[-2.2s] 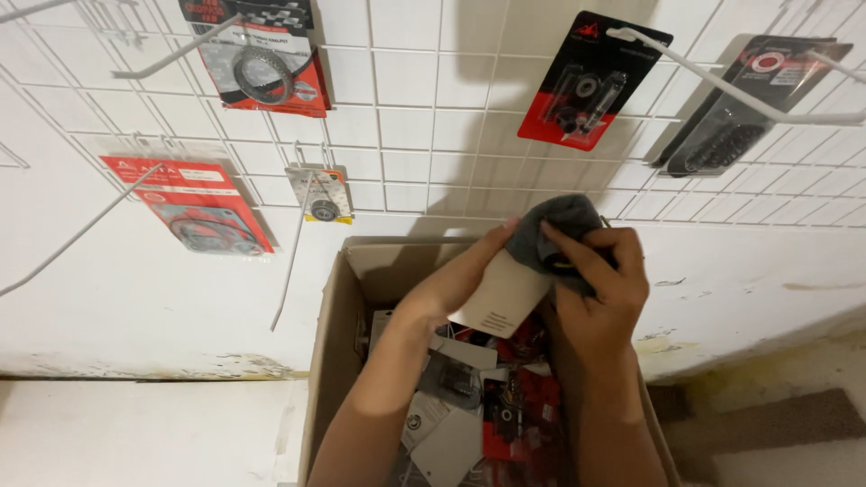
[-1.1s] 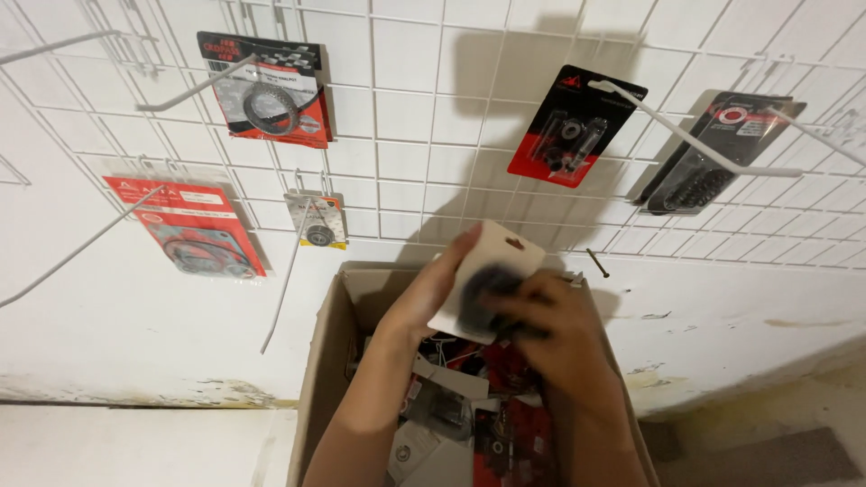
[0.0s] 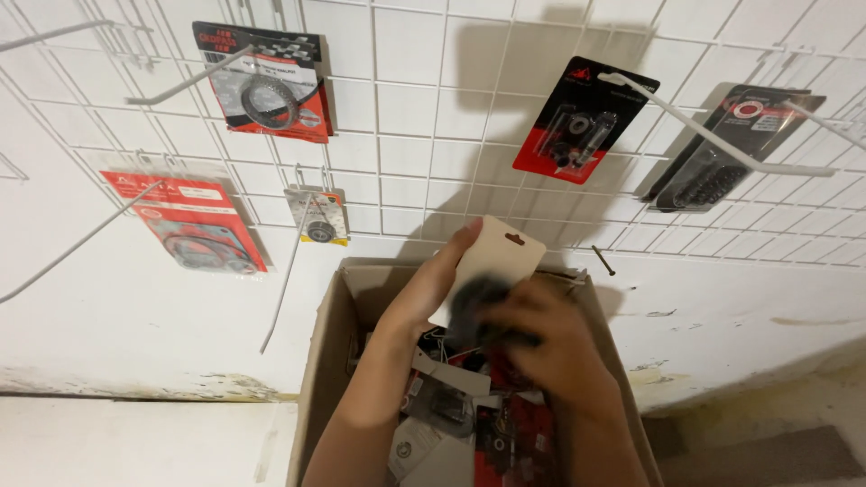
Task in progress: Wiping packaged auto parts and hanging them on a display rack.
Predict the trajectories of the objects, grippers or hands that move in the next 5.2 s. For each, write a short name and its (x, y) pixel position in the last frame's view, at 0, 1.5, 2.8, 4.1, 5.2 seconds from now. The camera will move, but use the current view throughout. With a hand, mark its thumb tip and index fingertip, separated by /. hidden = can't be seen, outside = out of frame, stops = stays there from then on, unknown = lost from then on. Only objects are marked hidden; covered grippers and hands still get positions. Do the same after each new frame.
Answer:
black and red blister pack of auto parts: (487, 279) (480, 280) (465, 247) (521, 277) (513, 279)
gray and yellow cleaning cloth: (483, 313) (466, 329) (513, 264) (557, 267) (549, 267)
left hand: (470, 226)/(485, 237) (489, 205)/(483, 213) (402, 224)/(446, 215) (494, 242)/(508, 231) (492, 237)/(531, 246)
right hand: (506, 345)/(480, 317) (500, 352)/(460, 336) (511, 300)/(514, 257) (543, 255)/(564, 267) (535, 269)/(556, 269)

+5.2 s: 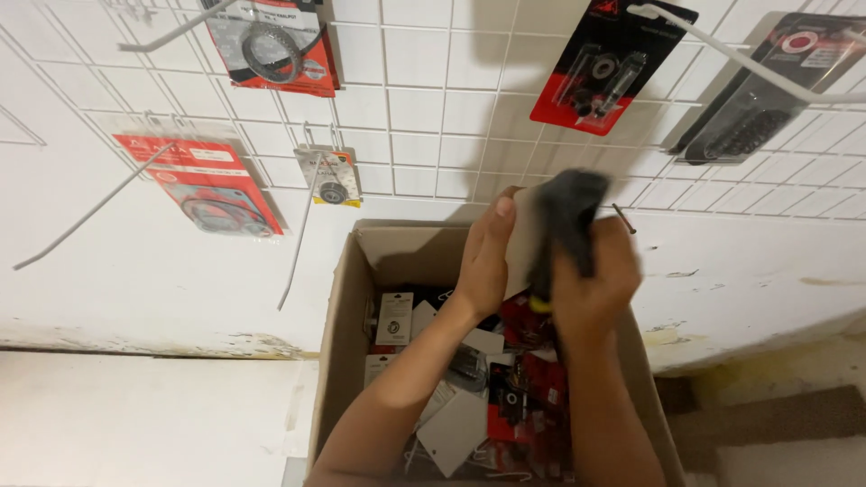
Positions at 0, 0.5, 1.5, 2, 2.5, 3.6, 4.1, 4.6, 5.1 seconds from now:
black and red blister pack of auto parts: (528, 241) (500, 211) (523, 201) (550, 220) (550, 219) (513, 193) (464, 177) (505, 217) (458, 169)
gray and yellow cleaning cloth: (566, 227) (515, 237) (635, 212) (555, 217) (551, 218) (553, 217) (528, 224) (529, 261) (535, 274)
left hand: (506, 195)/(547, 205) (463, 178)/(496, 158) (541, 222)/(541, 197) (546, 240)/(556, 202) (524, 200)/(532, 192) (459, 156)/(506, 158) (402, 170)/(437, 121) (499, 218)/(522, 149) (388, 160)/(446, 116)
right hand: (551, 230)/(573, 230) (506, 266)/(530, 232) (646, 218)/(666, 199) (576, 250)/(551, 210) (565, 251)/(537, 214) (580, 251)/(560, 214) (554, 251)/(536, 215) (537, 252)/(539, 231) (554, 271)/(547, 244)

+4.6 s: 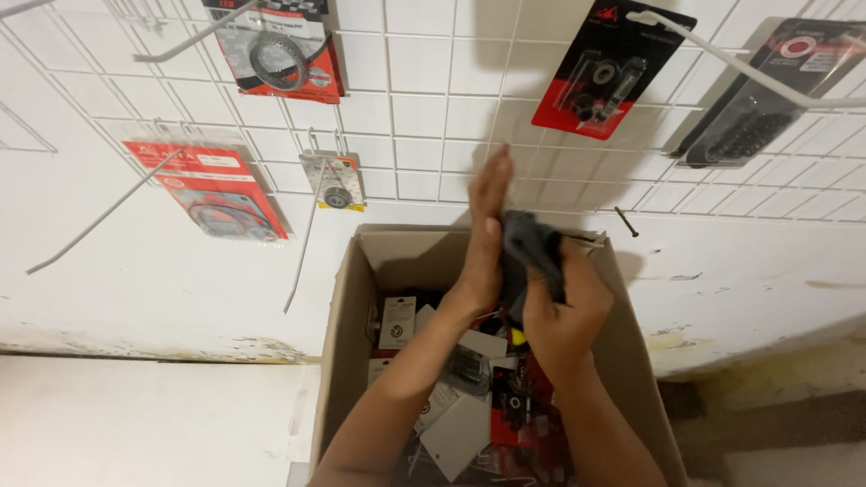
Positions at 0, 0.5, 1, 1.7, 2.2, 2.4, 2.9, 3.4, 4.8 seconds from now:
black and red blister pack of auto parts: (503, 221) (457, 173) (537, 220) (553, 231) (545, 226) (557, 241) (544, 233) stops
gray and yellow cleaning cloth: (529, 264) (536, 276) (557, 220) (550, 224) (588, 209) (561, 224) (566, 217) (592, 212) (579, 216)
left hand: (497, 221)/(520, 153) (387, 165)/(444, 121) (534, 201)/(558, 176) (535, 204)/(544, 184) (513, 200)/(512, 186) (537, 212)/(544, 183) (531, 195)/(552, 188) (528, 196)/(538, 184) (531, 207)/(554, 209)
right hand: (537, 254)/(539, 233) (554, 273)/(547, 246) (572, 250)/(562, 213) (562, 259)/(533, 226) (601, 238)/(581, 205) (570, 247)/(547, 223) (582, 246)/(563, 217) (602, 235)/(588, 207) (587, 254)/(576, 216)

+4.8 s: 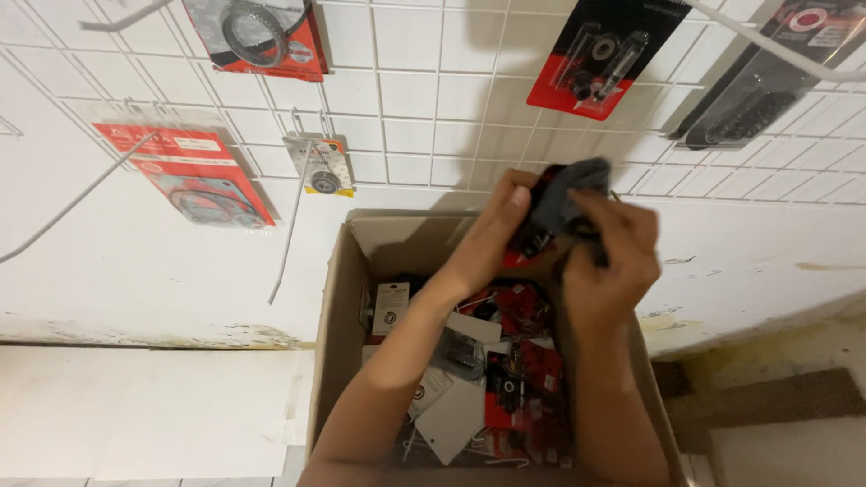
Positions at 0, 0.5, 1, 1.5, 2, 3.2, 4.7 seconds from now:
black and red blister pack of auto parts: (540, 216) (532, 205) (516, 191) (475, 168) (511, 184) (522, 193) (550, 231)
gray and yellow cleaning cloth: (572, 199) (587, 197) (557, 201) (481, 248) (534, 256) (524, 224) (563, 205)
left hand: (523, 189)/(547, 192) (498, 162)/(495, 153) (460, 154)/(504, 142) (430, 173)/(451, 134) (497, 235)/(526, 152) (496, 173)/(527, 148) (533, 198)/(564, 178)
right hand: (580, 238)/(568, 199) (597, 229)/(584, 193) (583, 234)/(559, 198) (505, 260)/(478, 236) (537, 247)/(553, 219) (561, 250)/(522, 225) (577, 234)/(554, 207)

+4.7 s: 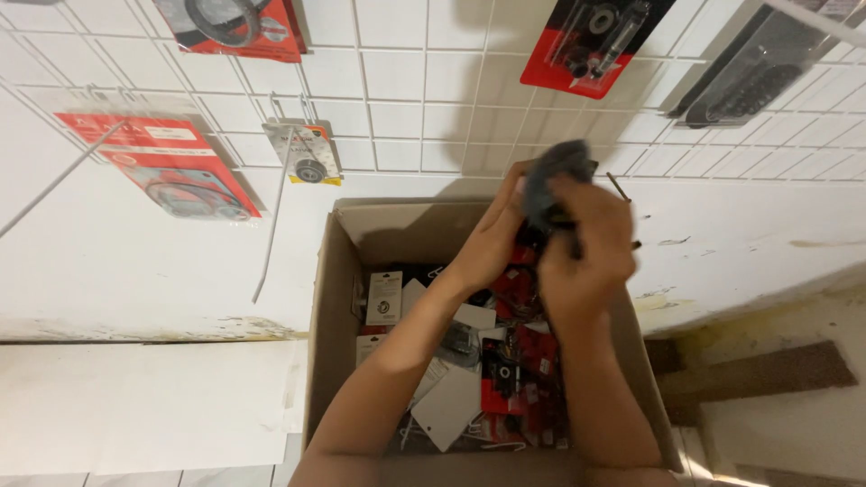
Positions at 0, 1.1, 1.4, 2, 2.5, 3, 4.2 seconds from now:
black and red blister pack of auto parts: (544, 214) (544, 205) (541, 199) (539, 212) (540, 197) (539, 207) (537, 214)
gray and yellow cleaning cloth: (558, 187) (574, 183) (596, 174) (565, 186) (589, 185) (558, 196) (557, 193)
right hand: (572, 217)/(548, 189) (587, 216)/(569, 177) (604, 199)/(589, 167) (580, 214)/(558, 186) (599, 202)/(592, 171) (570, 219)/(548, 187) (570, 216)/(550, 192)

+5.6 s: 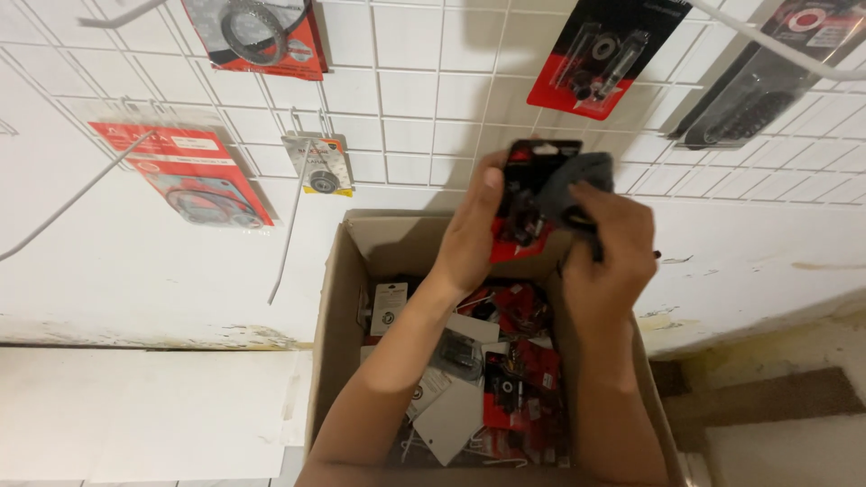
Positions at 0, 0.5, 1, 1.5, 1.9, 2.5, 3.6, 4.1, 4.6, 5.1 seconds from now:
black and red blister pack of auto parts: (532, 200) (534, 199) (448, 174) (549, 226) (532, 194) (562, 205) (557, 231) (428, 153) (538, 183) (688, 179)
gray and yellow cleaning cloth: (576, 192) (573, 190) (490, 231) (569, 228) (551, 205) (610, 226) (607, 222) (499, 307) (480, 364) (480, 364)
left hand: (496, 164)/(524, 149) (501, 158)/(508, 146) (376, 166)/(430, 124) (535, 211)/(555, 174) (500, 175)/(522, 156) (561, 218)/(567, 165) (548, 202)/(560, 179) (384, 147)/(405, 95) (586, 222)/(526, 121) (632, 228)/(685, 97)
right hand: (589, 229)/(568, 191) (589, 227)/(570, 183) (519, 256)/(489, 222) (574, 228)/(586, 208) (569, 236)/(552, 199) (563, 216)/(594, 186) (587, 207)/(616, 198) (486, 300)/(492, 261) (512, 295)/(520, 241) (668, 257)/(715, 223)

